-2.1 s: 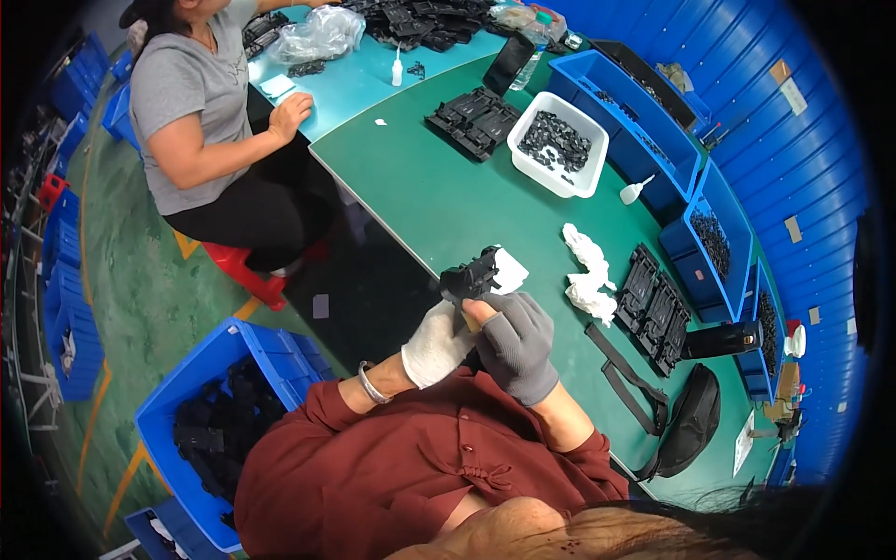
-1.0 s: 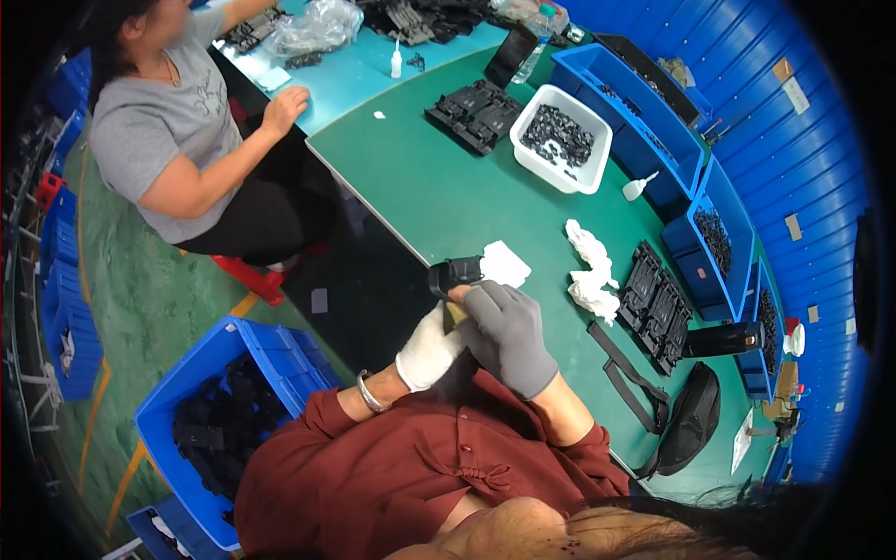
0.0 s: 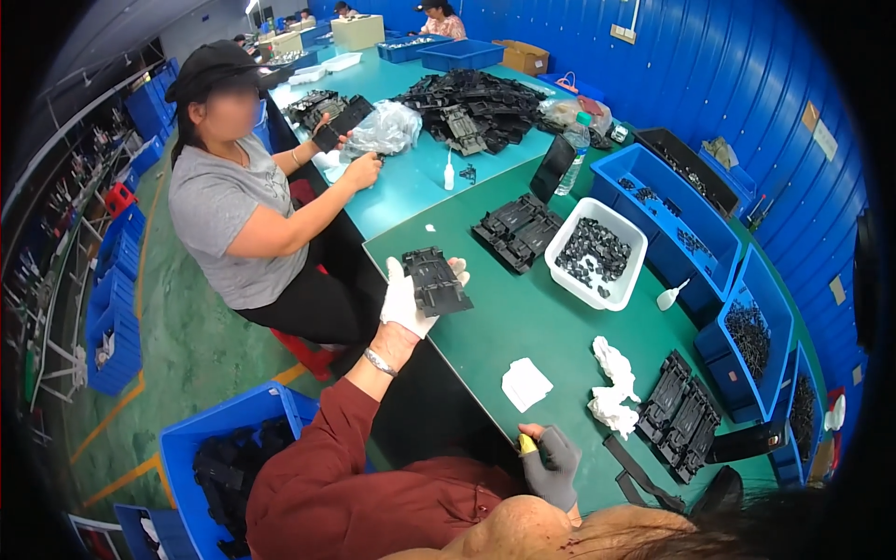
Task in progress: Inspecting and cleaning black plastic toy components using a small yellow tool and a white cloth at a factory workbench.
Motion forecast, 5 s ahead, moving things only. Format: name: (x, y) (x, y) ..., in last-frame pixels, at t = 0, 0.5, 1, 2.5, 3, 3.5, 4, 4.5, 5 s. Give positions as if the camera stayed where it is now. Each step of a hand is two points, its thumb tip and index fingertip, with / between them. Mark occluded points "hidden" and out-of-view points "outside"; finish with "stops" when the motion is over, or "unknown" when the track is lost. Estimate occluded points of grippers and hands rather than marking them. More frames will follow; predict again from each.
black plastic toy car chassis: (435, 281) (433, 268) (425, 271) (531, 374) (607, 387) (644, 335) (607, 325) (513, 295) (458, 270)
left hand: (390, 258)/(439, 250) (405, 251)/(438, 241) (411, 273)/(424, 253) (527, 411)/(534, 392) (571, 428)/(588, 399) (542, 445)/(563, 407) (514, 440)/(542, 405) (502, 435)/(522, 402) (485, 445)/(514, 414)
right hand: (527, 442)/(523, 429) (532, 447)/(529, 435) (531, 445)/(531, 435) (529, 445)/(597, 382) (592, 440)/(642, 386) (660, 362)/(666, 314) (631, 351)/(626, 304) (532, 324)/(537, 289) (475, 291)/(478, 262)

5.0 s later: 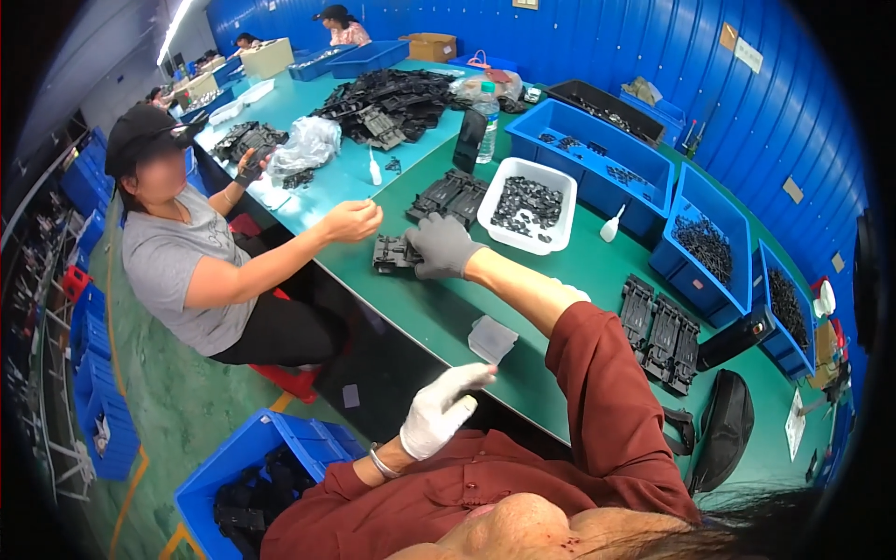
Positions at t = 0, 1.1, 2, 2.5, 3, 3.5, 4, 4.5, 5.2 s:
black plastic toy car chassis: (402, 255) (423, 255) stops
black plastic toy car chassis: hidden hidden hidden hidden (241, 515) (241, 515) (250, 510) (236, 507) (367, 451)
left hand: (469, 405)/(486, 368) (441, 451)/(474, 435) (317, 347)/(337, 343) (391, 384)/(393, 382) (327, 482)/(326, 472) (266, 523)/(265, 526) (249, 508)/(259, 521) (254, 501)/(250, 499) (383, 443)/(374, 407)
right hand: (423, 270)/(419, 243) (517, 370)/(505, 350) (560, 256)/(560, 253) (505, 196)/(505, 196) (520, 188)/(524, 184) (553, 170)/(552, 173) (575, 177)/(576, 181) (580, 178)/(578, 181) (580, 199)/(577, 195)

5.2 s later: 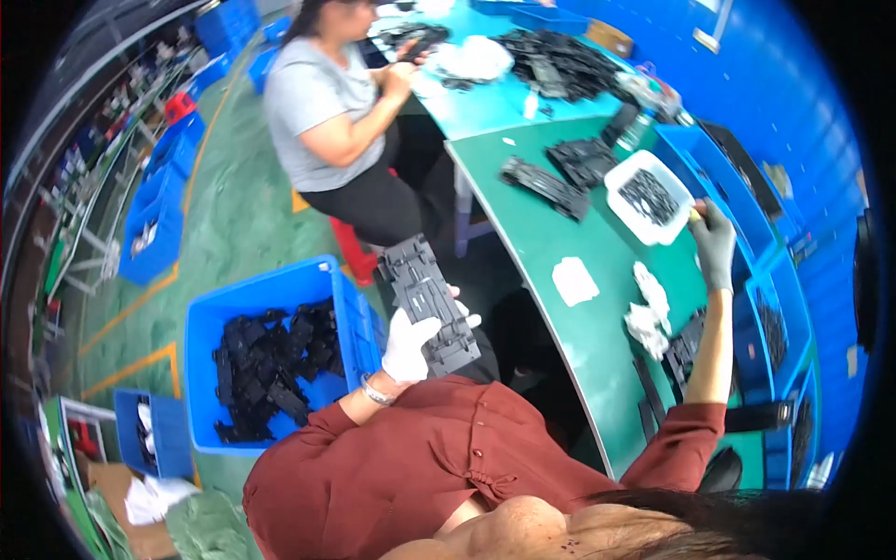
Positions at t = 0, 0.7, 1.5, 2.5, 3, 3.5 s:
black plastic toy car chassis: (428, 302) (596, 316) (658, 349) (664, 335) (678, 311) (636, 267)
tiny black plastic part: hidden (657, 260) hidden (680, 295) (672, 284) (662, 277)
left hand: (435, 318)/(443, 286) (535, 269)/(595, 293) (571, 331)/(594, 327) (589, 326)/(620, 333) (612, 333)/(632, 307) (576, 295)/(600, 266)
right hand: (694, 213)/(692, 208) (666, 269)/(657, 265) (652, 332)/(642, 330) (689, 297)/(678, 292) (682, 291)/(674, 279) (672, 287)/(664, 284)

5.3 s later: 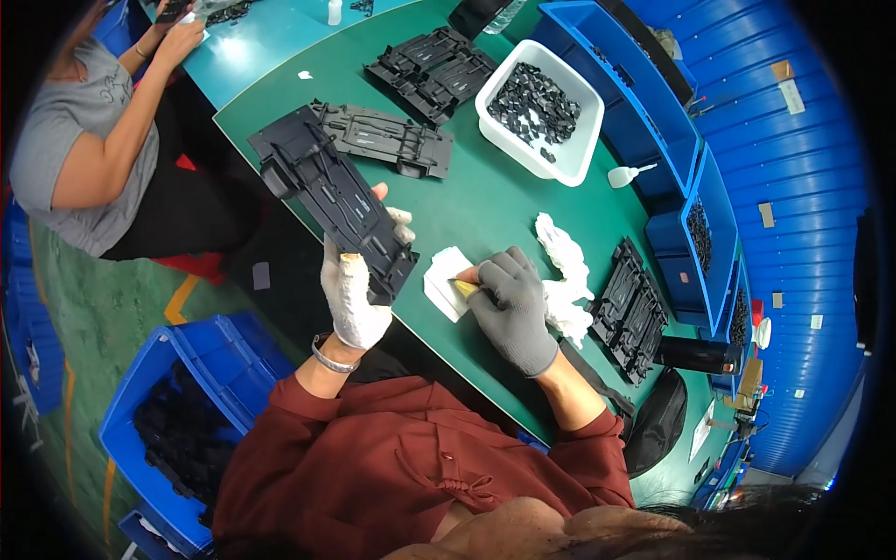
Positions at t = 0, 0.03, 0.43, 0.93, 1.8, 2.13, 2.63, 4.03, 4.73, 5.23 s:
black plastic toy car chassis: (336, 203) (337, 203) (338, 202) (339, 202) (341, 200) (340, 201) (340, 200) (353, 205) (487, 277) (500, 285)
tiny black plastic part: (452, 280) (452, 280) (459, 279) hidden hidden hidden (491, 267) (502, 293) (539, 316) (547, 322)
left hand: (344, 246)/(370, 187) (345, 246)/(371, 188) (347, 246)/(375, 189) (347, 240)/(379, 191) (347, 241)/(380, 192) (350, 251)/(380, 192) (354, 242)/(377, 190) (329, 234)/(380, 189) (450, 287)/(504, 277) (471, 297)/(520, 288)
right hand: (475, 292)/(470, 284) (476, 292)/(471, 284) (478, 296)/(474, 285) (464, 313)/(458, 293) (476, 288)/(472, 279) (475, 293)/(471, 283) (510, 271)/(505, 265) (513, 304)/(517, 299) (558, 312)/(546, 320) (564, 328)/(551, 326)

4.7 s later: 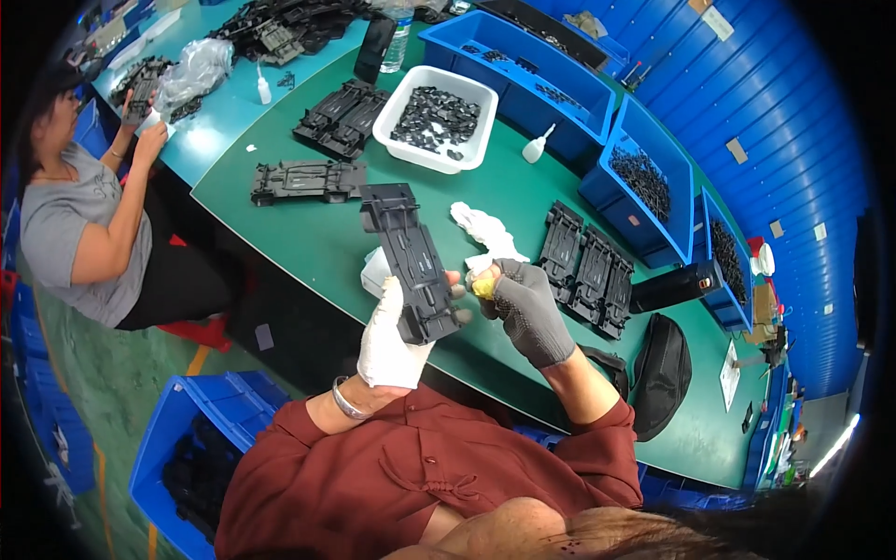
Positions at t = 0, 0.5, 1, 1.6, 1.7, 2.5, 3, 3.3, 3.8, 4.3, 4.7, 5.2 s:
black plastic toy car chassis: (410, 262) (421, 265) (291, 270) (285, 271) (285, 272) (288, 272) (299, 264) (323, 263) (376, 258) (399, 266) stops
tiny black plastic part: (468, 284) (476, 287) (415, 272) (395, 276) (395, 276) (394, 278) (420, 301) (410, 304) hidden hidden hidden hidden
left hand: (379, 276)/(428, 261) (395, 279)/(444, 265) (280, 302)/(315, 262) (278, 302)/(308, 266) (278, 303)/(309, 266) (278, 306)/(313, 265) (286, 304)/(333, 262) (288, 308)/(361, 260) (338, 295)/(417, 267) (354, 299)/(440, 282) (352, 308)/(439, 282) (353, 310)/(438, 282)
right hand: (483, 276)/(476, 287) (494, 288)/(483, 292) (433, 280)/(430, 270) (415, 284)/(407, 275) (415, 286)/(406, 276) (415, 290)/(407, 279) (441, 315)/(421, 299) (427, 311)/(416, 302) (415, 337)/(401, 322) (424, 354)/(411, 332) (424, 356)/(413, 341) (428, 361)/(412, 341)

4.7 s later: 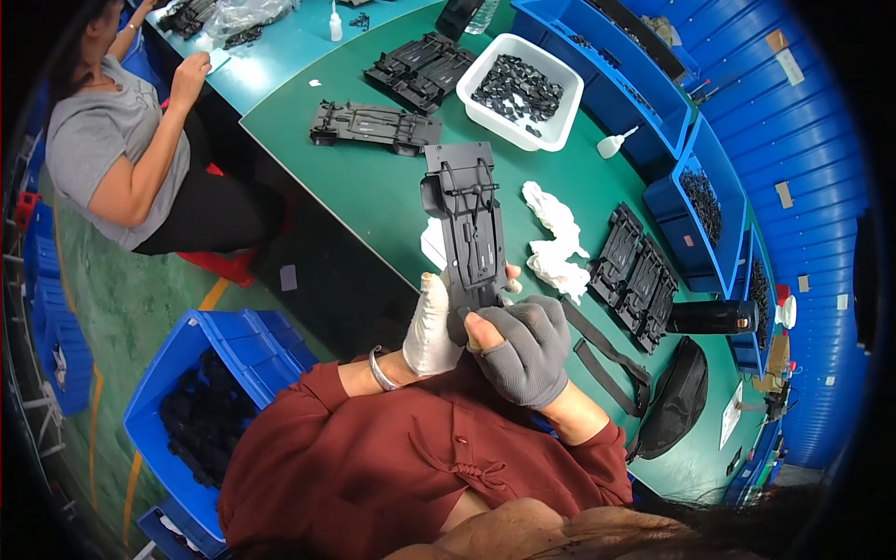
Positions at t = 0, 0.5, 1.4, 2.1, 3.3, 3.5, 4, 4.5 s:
black plastic toy car chassis: (468, 238) (468, 236) (469, 237) (474, 241) (490, 245) stops
left hand: (412, 273)/(501, 261) (415, 276)/(502, 260) (415, 278)/(502, 262) (424, 280)/(503, 265) (437, 278)/(504, 270) stops

